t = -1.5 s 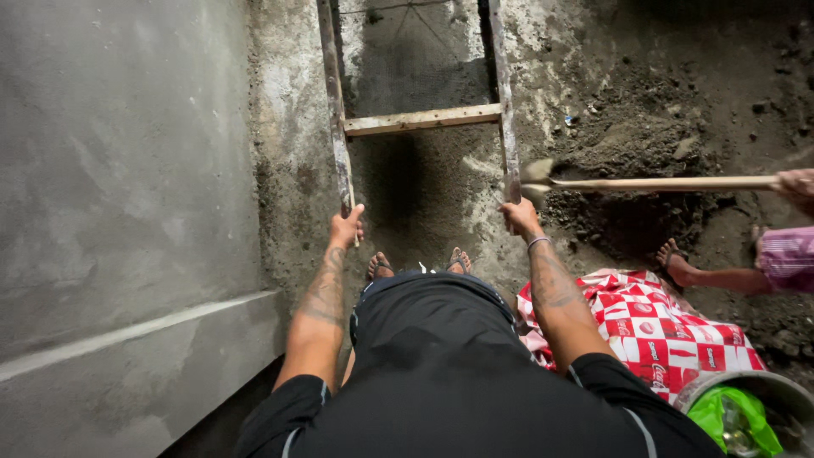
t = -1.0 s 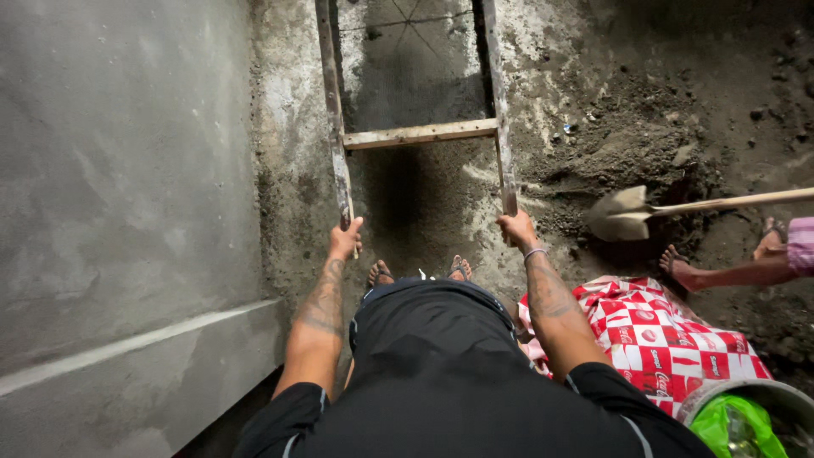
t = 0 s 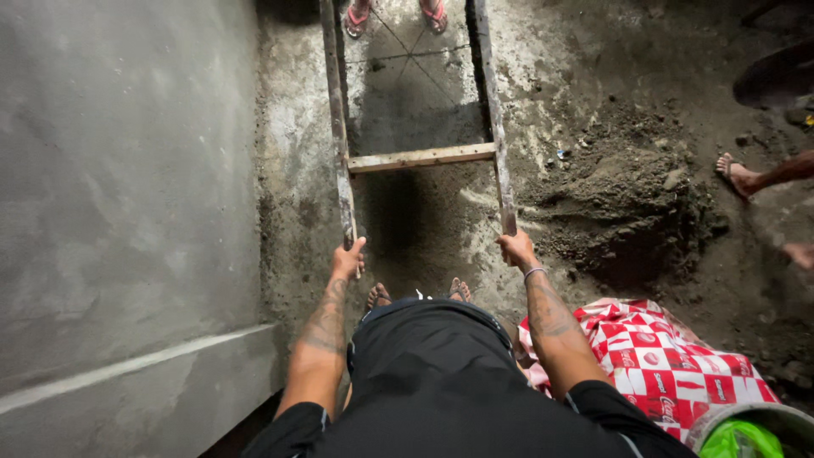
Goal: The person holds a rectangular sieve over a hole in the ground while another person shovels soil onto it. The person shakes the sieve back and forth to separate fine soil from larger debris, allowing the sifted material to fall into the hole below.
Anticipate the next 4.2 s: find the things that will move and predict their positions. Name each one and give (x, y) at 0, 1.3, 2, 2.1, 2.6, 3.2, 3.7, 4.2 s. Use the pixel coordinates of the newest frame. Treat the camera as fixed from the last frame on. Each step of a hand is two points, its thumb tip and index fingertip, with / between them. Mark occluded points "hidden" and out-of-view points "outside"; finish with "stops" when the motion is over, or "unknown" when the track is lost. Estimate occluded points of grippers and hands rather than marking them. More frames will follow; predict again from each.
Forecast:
wooden-framed mesh sieve: (411, 79) (409, 84) (418, 83) (418, 83) (419, 87) (414, 92) (414, 47) (413, 82)
left hand: (367, 234)/(361, 245) (368, 235)/(364, 250) (368, 231)/(363, 243) (367, 229)/(362, 242) (366, 227)/(361, 238) (351, 241)/(355, 258) (348, 166)/(354, 196) (350, 239)/(359, 267)
right hand: (497, 238)/(502, 240) (494, 242)/(498, 233) (495, 241)/(497, 242) (494, 241)/(497, 243) (497, 236)/(500, 241) (492, 255)/(496, 264) (496, 185)/(498, 194) (488, 262)/(490, 262)

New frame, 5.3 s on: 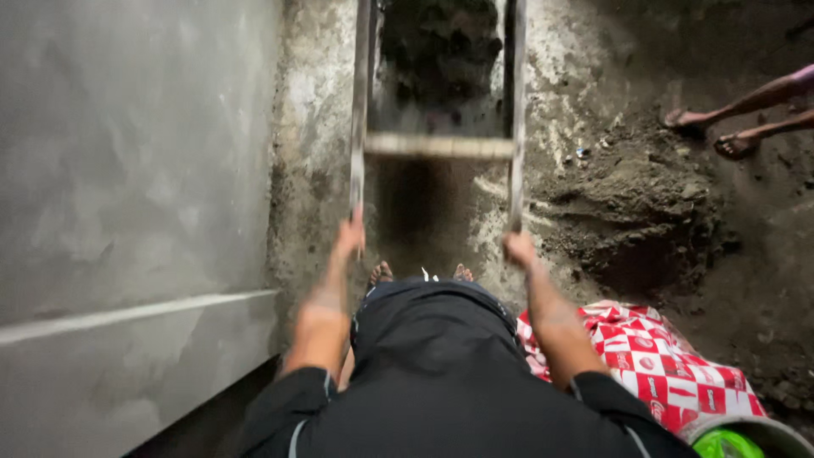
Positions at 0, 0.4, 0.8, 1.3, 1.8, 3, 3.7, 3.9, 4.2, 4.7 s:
wooden-framed mesh sieve: (440, 66) (442, 48) (442, 68) (444, 60) (442, 21) outside outside outside (439, 23) outside
left hand: (361, 207)/(365, 234) (361, 179)/(364, 198) (363, 210)/(367, 242) (367, 203)/(370, 226) (358, 142)/(361, 169) (360, 153)/(356, 169) (365, 80)/(365, 115) (362, 141)/(362, 160) (361, 202)/(365, 233) (364, 101)/(366, 142)
right hand: (507, 239)/(505, 250) (512, 225)/(514, 230) (502, 245)/(500, 253) (513, 230)/(510, 238) (515, 175)/(513, 181) (518, 191)/(522, 191) (520, 126)/(521, 130) (514, 185)/(511, 189) (495, 245)/(496, 249) (522, 141)/(524, 151)

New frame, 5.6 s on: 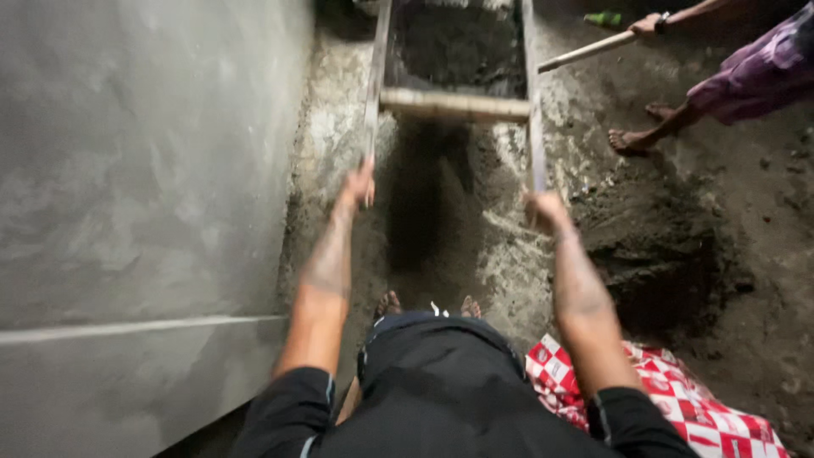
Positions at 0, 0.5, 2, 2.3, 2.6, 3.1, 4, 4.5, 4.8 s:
wooden-framed mesh sieve: (457, 48) (459, 91) (467, 64) (462, 90) (459, 33) (461, 80) (459, 67) (460, 12) (461, 32)
left hand: (374, 158)/(376, 195) (378, 240)/(380, 270) (378, 200)/(385, 224) (384, 245)/(384, 275) (382, 150)/(381, 176) (378, 238)/(380, 267) (377, 224)/(379, 254) (379, 130)/(382, 165) (378, 179)/(376, 199)
right hand: (521, 195)/(524, 205) (504, 285)/(505, 290) (523, 244)/(522, 255) (509, 285)/(511, 290) (522, 193)/(519, 198) (508, 277)/(510, 278) (504, 266)/(507, 262) (514, 180)/(520, 189) (518, 212)/(516, 224)

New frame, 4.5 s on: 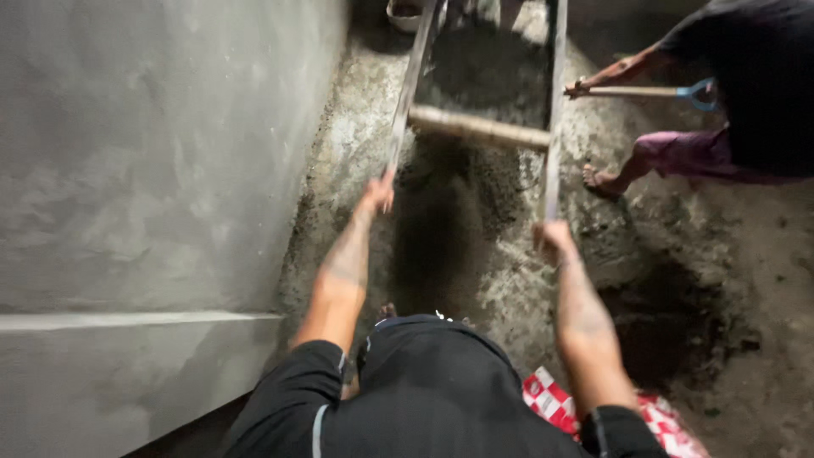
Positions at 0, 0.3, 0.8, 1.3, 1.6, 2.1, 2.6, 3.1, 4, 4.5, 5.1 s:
wooden-framed mesh sieve: (490, 61) (489, 79) (481, 94) (480, 112) (479, 110) (487, 98) (488, 104) (487, 123) (486, 132) (493, 115) (480, 157)
left hand: (395, 166)/(394, 200) (389, 213)/(384, 231) (383, 211)/(382, 242) (381, 252)/(380, 282) (384, 246)/(380, 271) (391, 218)/(389, 249) (395, 214)/(393, 244) (387, 251)/(389, 275) (389, 238)/(384, 253) (403, 193)/(400, 218) (379, 285)/(381, 310)
right hand: (525, 227)/(529, 238) (525, 260)/(522, 272) (513, 269)/(512, 276) (510, 303)/(507, 313) (511, 300)/(507, 310) (525, 264)/(532, 262) (546, 249)/(542, 264) (534, 286)/(526, 303) (537, 270)/(537, 284) (549, 229)/(543, 248) (523, 324)/(513, 334)

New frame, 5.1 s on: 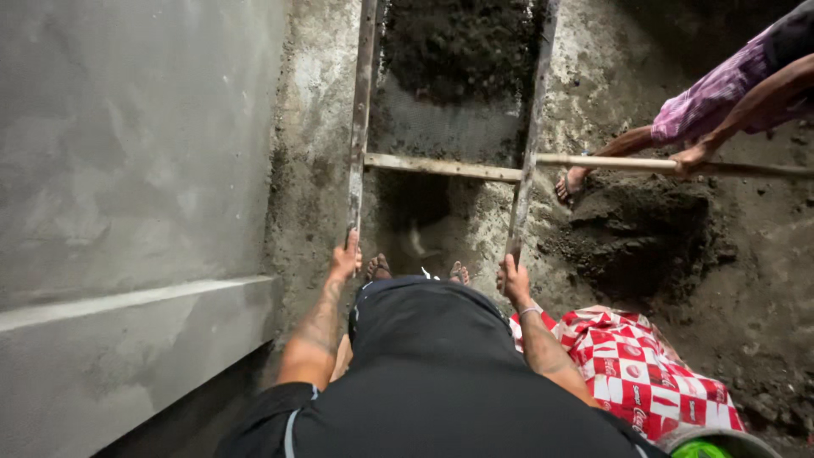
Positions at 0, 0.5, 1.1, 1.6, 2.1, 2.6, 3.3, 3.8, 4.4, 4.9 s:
wooden-framed mesh sieve: (452, 76) (453, 29) (451, 45) (455, 35) (451, 56) (447, 57) (461, 14) (442, 69) (452, 56) (460, 12)
left hand: (357, 225)/(363, 251) (356, 89)/(359, 120) (364, 193)/(365, 226) (358, 168)/(359, 202) (361, 167)/(362, 199) (349, 205)/(360, 212) (360, 97)/(358, 131) (346, 217)/(354, 249) (357, 201)/(361, 226) (368, 142)/(369, 179)
right hand: (506, 251)/(497, 261) (535, 116)/(537, 137) (505, 218)/(502, 237) (530, 188)/(522, 195) (525, 189)/(506, 208) (510, 226)/(496, 252) (551, 121)/(538, 146) (500, 243)/(488, 268) (513, 226)/(506, 243) (534, 165)/(528, 186)

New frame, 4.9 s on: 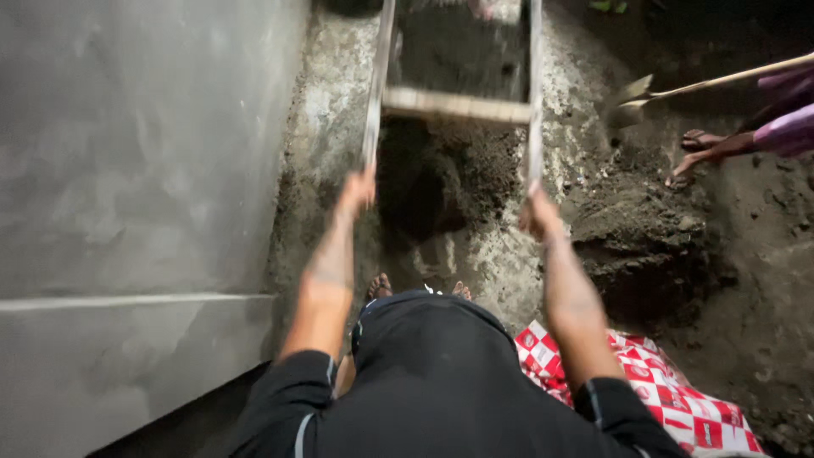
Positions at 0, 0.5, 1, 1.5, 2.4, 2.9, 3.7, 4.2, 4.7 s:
wooden-framed mesh sieve: (459, 48) (453, 98) (464, 76) (446, 98) (448, 101) (456, 53) (449, 67) (447, 104) (450, 67)
left hand: (377, 161)/(376, 195) (360, 249)/(367, 282) (373, 133)/(374, 167) (361, 249)/(365, 275) (354, 250)/(357, 277) (367, 106)/(366, 133) (365, 176)/(365, 207) (353, 227)/(360, 256) (360, 156)/(361, 187)
right hand: (529, 183)/(525, 203) (513, 273)/(497, 298) (551, 153)/(542, 173) (508, 276)/(493, 297) (505, 277)/(491, 296) (550, 131)/(538, 149) (519, 199)/(506, 222) (517, 247)/(506, 267) (528, 174)/(521, 195)

